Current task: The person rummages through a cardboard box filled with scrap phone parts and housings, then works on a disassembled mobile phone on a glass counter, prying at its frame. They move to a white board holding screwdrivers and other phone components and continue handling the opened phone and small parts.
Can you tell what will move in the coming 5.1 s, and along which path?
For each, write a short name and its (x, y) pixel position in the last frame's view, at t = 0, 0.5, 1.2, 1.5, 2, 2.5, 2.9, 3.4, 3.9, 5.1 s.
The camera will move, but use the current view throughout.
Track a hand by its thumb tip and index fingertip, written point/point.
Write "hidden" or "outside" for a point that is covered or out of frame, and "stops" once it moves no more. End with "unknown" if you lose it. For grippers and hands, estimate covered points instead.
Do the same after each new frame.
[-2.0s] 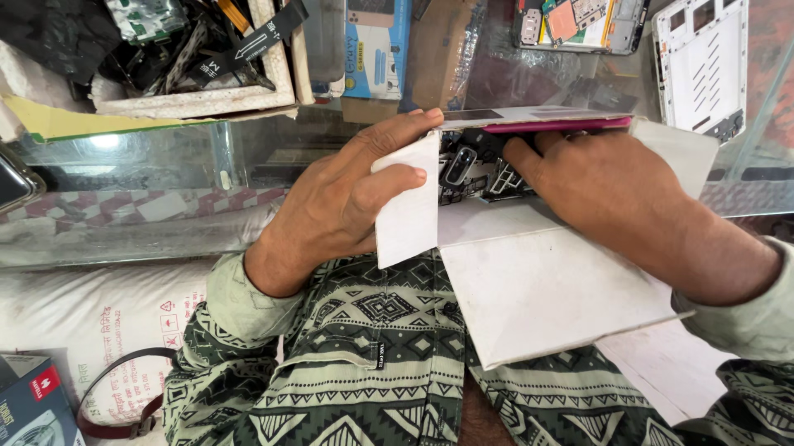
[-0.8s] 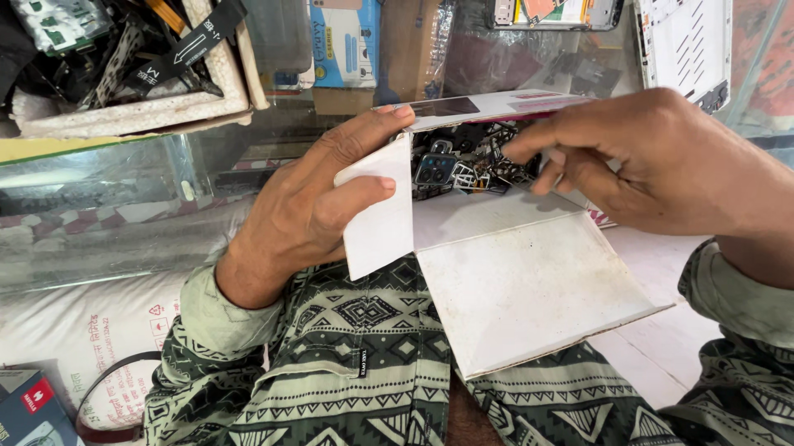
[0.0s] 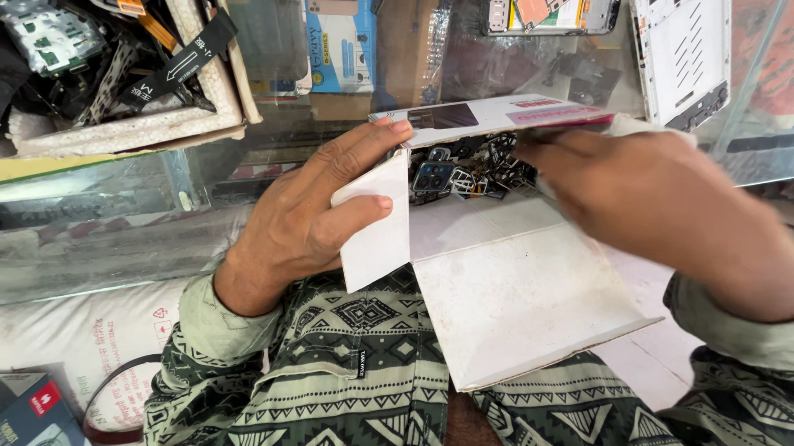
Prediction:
white cardboard box of phone parts: (502, 221) (506, 218) (505, 220) (502, 218) (502, 217) (499, 217) (504, 220) (502, 216) (494, 218) (472, 216)
left hand: (401, 215)/(376, 196) (405, 213)/(384, 194) (406, 215)/(384, 192) (401, 217)/(380, 196) (399, 218)/(378, 196) (397, 222)/(376, 196) (408, 224)/(383, 194) (402, 226)/(379, 192) (392, 232)/(360, 198) (363, 213)/(328, 176)
right hand: (567, 181)/(541, 156) (530, 163)/(518, 139) (533, 174)/(525, 163) (543, 175)/(546, 150) (587, 137)/(572, 122) (568, 152)/(554, 134) (534, 164)/(516, 137) (568, 132)/(568, 130) (576, 147)/(561, 132) (557, 159)/(558, 154)

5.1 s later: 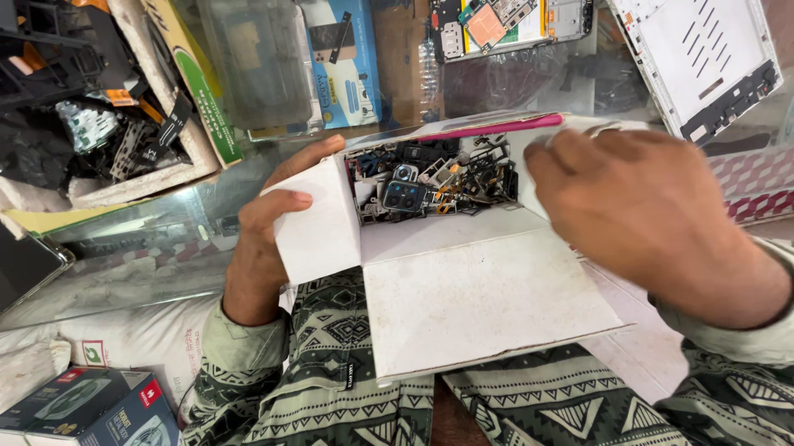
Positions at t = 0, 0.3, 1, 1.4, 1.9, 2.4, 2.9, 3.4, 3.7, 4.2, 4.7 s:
white cardboard box of phone parts: (453, 229) (468, 233) (450, 238) (449, 238) (456, 238) (445, 240) (446, 246) (442, 249) stops
left hand: (350, 228)/(302, 196) (372, 231)/(327, 197) (391, 233)/(331, 210) (385, 216)/(345, 213) (386, 222)/(341, 215) (388, 236)/(328, 212) (379, 225)/(335, 216) (380, 226)/(339, 217) (385, 229)/(342, 215) (380, 223)/(345, 217) (382, 227)/(336, 218)
right hand: (553, 167)/(556, 161) (517, 169)/(518, 161) (549, 180)/(537, 149) (553, 174)/(544, 149) (538, 175)/(516, 142) (530, 181)/(507, 149) (531, 191)/(518, 166) (528, 195)/(520, 166) (516, 200)/(540, 179) (534, 199)/(546, 174) (525, 207)/(510, 163)

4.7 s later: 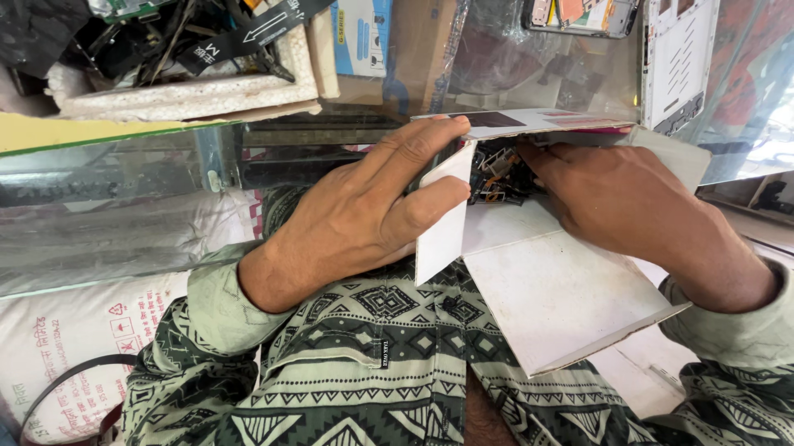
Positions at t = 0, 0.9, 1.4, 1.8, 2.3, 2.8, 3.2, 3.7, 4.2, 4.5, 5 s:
white cardboard box of phone parts: (543, 223) (539, 212) (534, 206) (535, 205) (536, 205) (540, 199) (531, 194) (528, 192) (472, 176) (439, 171) (447, 168)
left hand: (439, 198)/(448, 182) (437, 216)/(440, 165) (434, 191)/(437, 168) (426, 183)/(437, 168) (416, 186)/(434, 166) (429, 195)/(430, 155) (428, 197)/(416, 140) (424, 197)/(413, 132) (367, 197)/(338, 114) (341, 164)/(288, 104) (367, 181)/(317, 108)
right hand: (546, 189)/(532, 147) (549, 152)/(544, 136) (529, 137)/(537, 134) (526, 139)/(534, 128) (521, 139)/(533, 132) (538, 144)/(544, 131) (558, 135)/(558, 133) (558, 133)/(561, 132) (563, 173)/(559, 163) (521, 179)/(520, 170) (534, 165)/(538, 159)

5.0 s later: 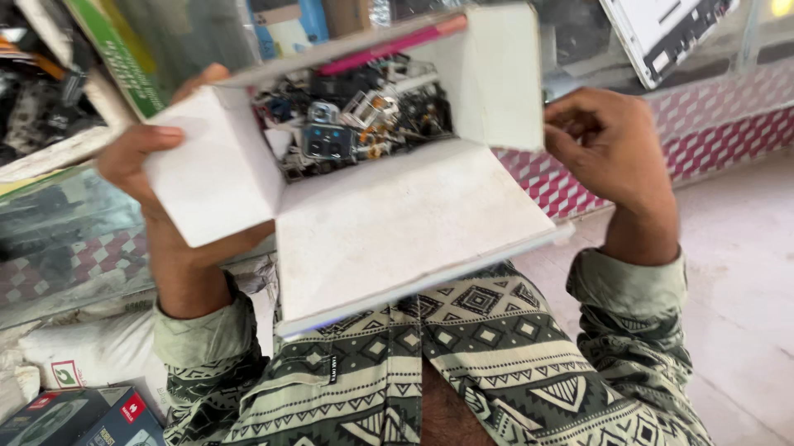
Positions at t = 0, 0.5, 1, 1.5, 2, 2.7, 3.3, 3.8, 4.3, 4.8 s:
white cardboard box of phone parts: (378, 159) (408, 170) (419, 169) (441, 177) (435, 176) (416, 175) (399, 177) (406, 173) (397, 174) (385, 173)
left hand: (298, 191)/(191, 135) (319, 191)/(234, 140) (338, 196)/(251, 147) (354, 205)/(285, 159) (354, 203)/(284, 157) (349, 202)/(270, 154) (338, 192)/(254, 157) (340, 195)/(248, 151) (342, 202)/(245, 153) (341, 200)/(239, 153)
right hand: (546, 127)/(550, 120) (520, 156)/(499, 132) (553, 131)/(523, 103) (511, 102)/(512, 86) (487, 98)/(475, 79) (478, 106)/(472, 96) (468, 102)/(466, 94) (475, 101)/(488, 88) (473, 96)/(465, 83) (474, 96)/(472, 87)

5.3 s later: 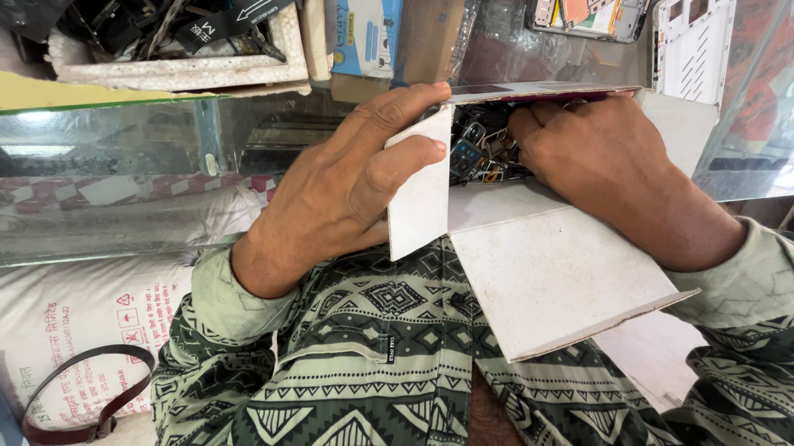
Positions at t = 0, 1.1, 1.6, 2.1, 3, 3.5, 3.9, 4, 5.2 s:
white cardboard box of phone parts: (540, 198) (534, 198) (535, 203) (534, 204) (536, 198) (537, 198) (539, 199) (536, 197) (432, 149)
thin black phone part: hidden hidden hidden hidden hidden hidden (558, 128) (584, 136) (523, 158)
left hand: (440, 205)/(425, 146) (440, 196)/(420, 151) (438, 206)/(423, 146) (440, 198)/(419, 144) (436, 195)/(420, 147) (439, 199)/(422, 145) (436, 206)/(415, 145) (432, 207)/(408, 144) (317, 112)/(271, 92)
right hand: (538, 134)/(541, 127) (538, 135)/(536, 127) (558, 141)/(574, 132) (534, 138)/(539, 137) (533, 139)/(528, 126) (547, 131)/(537, 108) (586, 151)/(596, 136) (610, 158)/(624, 138) (531, 160)/(541, 160)

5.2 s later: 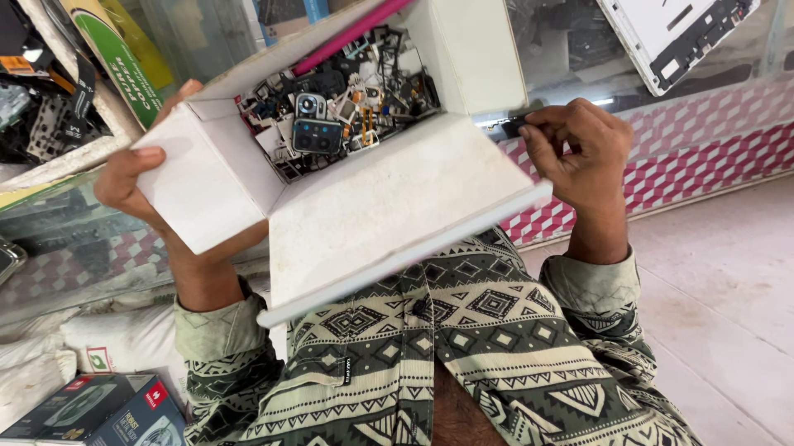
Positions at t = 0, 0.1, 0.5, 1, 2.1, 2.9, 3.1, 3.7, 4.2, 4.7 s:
white cardboard box of phone parts: (362, 149) (361, 152) (367, 186) (395, 179) (388, 154) (412, 164) (411, 165) (415, 172) stops
thin black phone part: (514, 124) (526, 128) (531, 118) hidden hidden hidden hidden hidden hidden hidden
left hand: (220, 148)/(157, 146) (193, 152)/(154, 155) (143, 198)/(191, 123) (284, 207)/(213, 186) (317, 216)/(203, 152) (404, 153)/(410, 133) (377, 145)/(420, 116) (374, 138)/(373, 126) (377, 157)/(377, 155) (338, 173)/(330, 174)
right hand: (525, 123)/(536, 120) (530, 115)/(541, 115) (541, 113)/(550, 99) (539, 105)/(575, 118) (548, 95)/(566, 113) (475, 205)/(482, 192) (476, 211)/(484, 195) (478, 219)/(482, 202) (480, 209)/(486, 204) (483, 217)/(486, 211)

